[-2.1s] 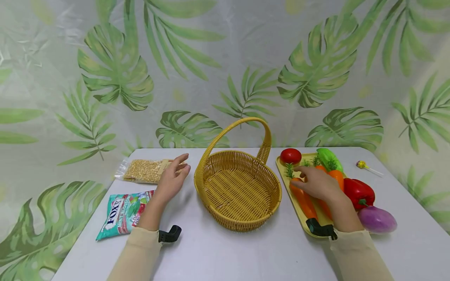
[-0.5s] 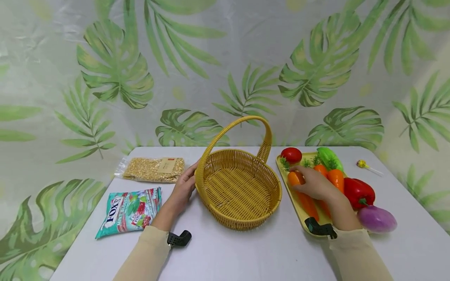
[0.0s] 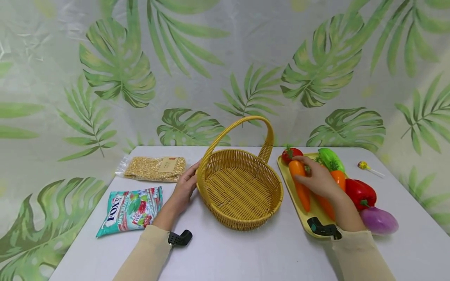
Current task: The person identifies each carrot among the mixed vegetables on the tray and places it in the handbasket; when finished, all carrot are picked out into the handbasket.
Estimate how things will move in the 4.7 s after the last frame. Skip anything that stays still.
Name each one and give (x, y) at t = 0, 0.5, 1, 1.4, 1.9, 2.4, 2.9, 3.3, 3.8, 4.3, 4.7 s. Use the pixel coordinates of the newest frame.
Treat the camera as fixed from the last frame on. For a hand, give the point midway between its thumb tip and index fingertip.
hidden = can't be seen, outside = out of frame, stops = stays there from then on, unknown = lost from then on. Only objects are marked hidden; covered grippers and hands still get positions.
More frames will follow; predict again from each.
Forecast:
orange carrot with green top: (300, 183) (295, 173) (288, 167) (283, 167) (265, 177) (255, 186) (244, 196) (241, 195) (233, 197) (229, 200) (230, 202)
right hand: (294, 167) (294, 156) (290, 153) (285, 153) (266, 164) (255, 174) (243, 184) (240, 185) (228, 186) (221, 190) (224, 193)

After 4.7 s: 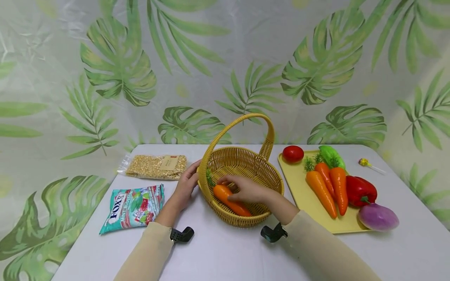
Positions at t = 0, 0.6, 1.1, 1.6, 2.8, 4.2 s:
right hand: (225, 191) (226, 188) (232, 177) (244, 174) (288, 156) (330, 159)

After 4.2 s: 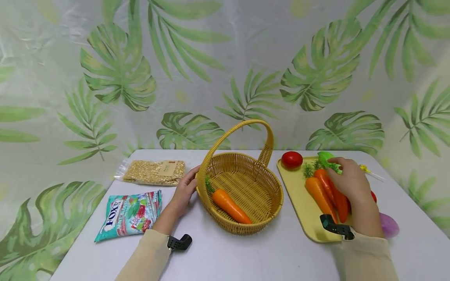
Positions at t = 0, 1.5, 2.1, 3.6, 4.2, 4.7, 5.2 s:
orange carrot with green top: (341, 201) (341, 195) (322, 169) (263, 178) (250, 190) (247, 192) (244, 195)
right hand: (329, 164) (334, 169) (322, 144) (263, 162) (249, 173) (245, 177) (241, 183)

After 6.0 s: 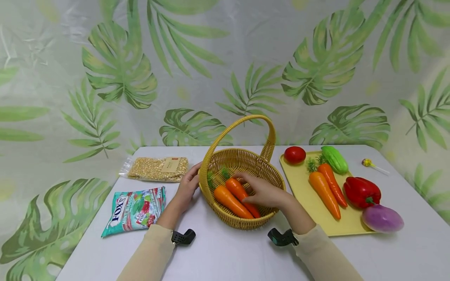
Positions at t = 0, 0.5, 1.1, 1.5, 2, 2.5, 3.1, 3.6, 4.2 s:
right hand: (240, 188) (239, 193) (241, 190) (244, 185) (248, 176) (274, 158) (302, 157) (315, 163) (317, 170)

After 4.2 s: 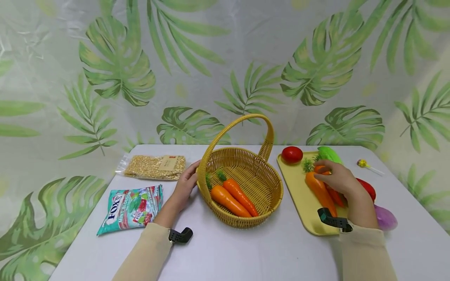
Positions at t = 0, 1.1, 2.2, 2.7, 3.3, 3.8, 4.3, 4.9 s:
orange carrot with green top: (320, 193) (312, 194) (305, 180) (300, 173) (290, 165) (274, 168) (263, 178) (256, 187)
right hand: (314, 170) (303, 181) (299, 165) (296, 158) (288, 149) (272, 154) (259, 164) (250, 172)

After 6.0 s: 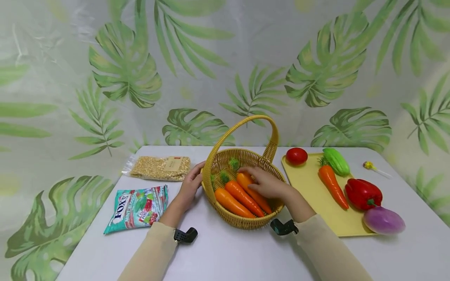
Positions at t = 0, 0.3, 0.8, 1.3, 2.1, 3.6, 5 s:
orange carrot with green top: (333, 185) (333, 185) (333, 185) (333, 185) (333, 185) (327, 172) (318, 188)
right hand: (246, 178) (245, 180) (245, 182) (249, 176) (271, 159) (318, 162) (312, 171)

